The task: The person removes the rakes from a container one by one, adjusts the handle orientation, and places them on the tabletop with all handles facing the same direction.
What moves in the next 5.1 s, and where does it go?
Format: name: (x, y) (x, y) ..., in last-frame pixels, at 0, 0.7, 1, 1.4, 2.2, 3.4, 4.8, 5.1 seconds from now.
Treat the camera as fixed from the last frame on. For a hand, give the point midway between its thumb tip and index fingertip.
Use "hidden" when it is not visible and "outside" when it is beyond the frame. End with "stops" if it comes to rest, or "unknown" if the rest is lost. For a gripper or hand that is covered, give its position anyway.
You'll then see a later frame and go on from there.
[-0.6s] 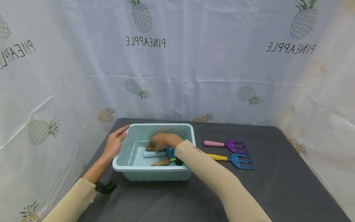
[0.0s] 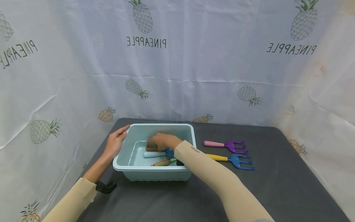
blue rake with wooden handle: (165, 150) (165, 149) (165, 148) (164, 144) (168, 135) (200, 133) (234, 149) (236, 155)
right hand: (152, 149) (150, 147) (150, 146) (148, 142) (148, 133) (181, 129) (214, 144) (215, 150)

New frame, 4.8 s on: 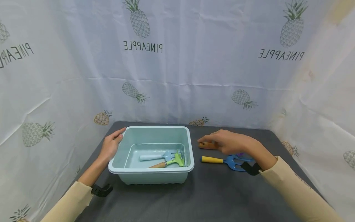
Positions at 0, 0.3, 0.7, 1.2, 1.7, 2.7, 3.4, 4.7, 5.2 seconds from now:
blue rake with wooden handle: (229, 150) (229, 156) (229, 162) (233, 170) (230, 173) (229, 175) (228, 171) stops
right hand: (209, 145) (210, 151) (217, 159) (216, 169) (212, 176) (211, 177) (218, 164) (195, 135) (172, 137)

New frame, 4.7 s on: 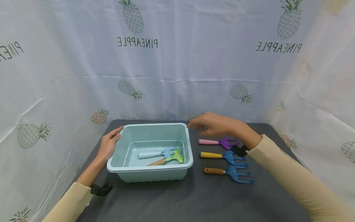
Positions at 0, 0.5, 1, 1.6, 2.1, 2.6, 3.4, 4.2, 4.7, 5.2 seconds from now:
pale blue rake: (160, 154) (160, 154) (160, 154) (160, 154) (160, 154) (160, 154) (159, 154) (159, 151) (158, 148) (158, 146)
right hand: (193, 132) (169, 134) (148, 140) (142, 147) (141, 151) (143, 154) (147, 155) (146, 152) (145, 148) (143, 145)

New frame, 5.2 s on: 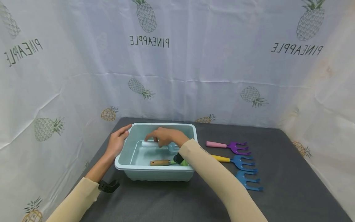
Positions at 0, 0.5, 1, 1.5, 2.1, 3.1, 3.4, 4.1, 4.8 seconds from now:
pale blue rake: (166, 146) (163, 142) (163, 138) (171, 129) (194, 129) (241, 135) (248, 139) (272, 145) (283, 149)
right hand: (151, 144) (148, 139) (146, 134) (156, 125) (177, 123) (219, 127) (228, 132) (251, 139) (269, 146)

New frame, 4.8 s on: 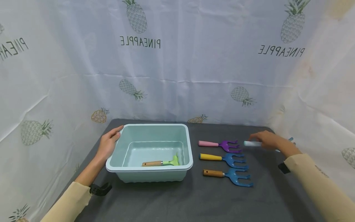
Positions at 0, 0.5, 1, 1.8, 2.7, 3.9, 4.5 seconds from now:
pale blue rake: (269, 145) (270, 149) (269, 147) (267, 148) (272, 153) stops
right hand: (258, 143) (257, 148) (256, 148) (253, 149) (250, 145) (200, 133) (167, 135)

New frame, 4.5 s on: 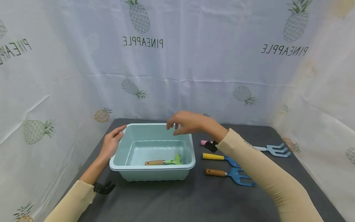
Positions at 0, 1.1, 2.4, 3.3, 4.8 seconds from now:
green rake with wooden handle: (164, 162) (164, 162) (164, 162) (164, 159) (156, 148)
right hand: (170, 135) (149, 150) (148, 155) (157, 161) (145, 149)

